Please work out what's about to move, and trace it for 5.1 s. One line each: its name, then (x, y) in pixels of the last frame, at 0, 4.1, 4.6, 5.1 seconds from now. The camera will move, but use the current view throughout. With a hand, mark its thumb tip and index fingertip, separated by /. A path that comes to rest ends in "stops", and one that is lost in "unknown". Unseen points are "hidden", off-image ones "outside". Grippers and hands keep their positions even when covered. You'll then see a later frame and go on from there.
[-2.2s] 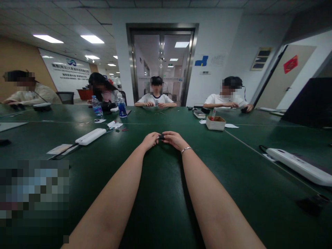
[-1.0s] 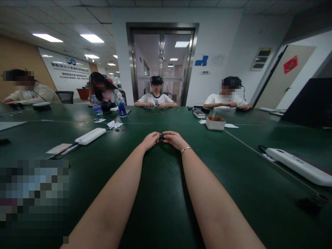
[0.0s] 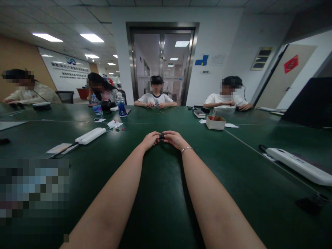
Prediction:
small black clip-like item with metal part: (161, 136) (172, 138) stops
right hand: (164, 137)/(163, 133) (167, 142)/(167, 140) stops

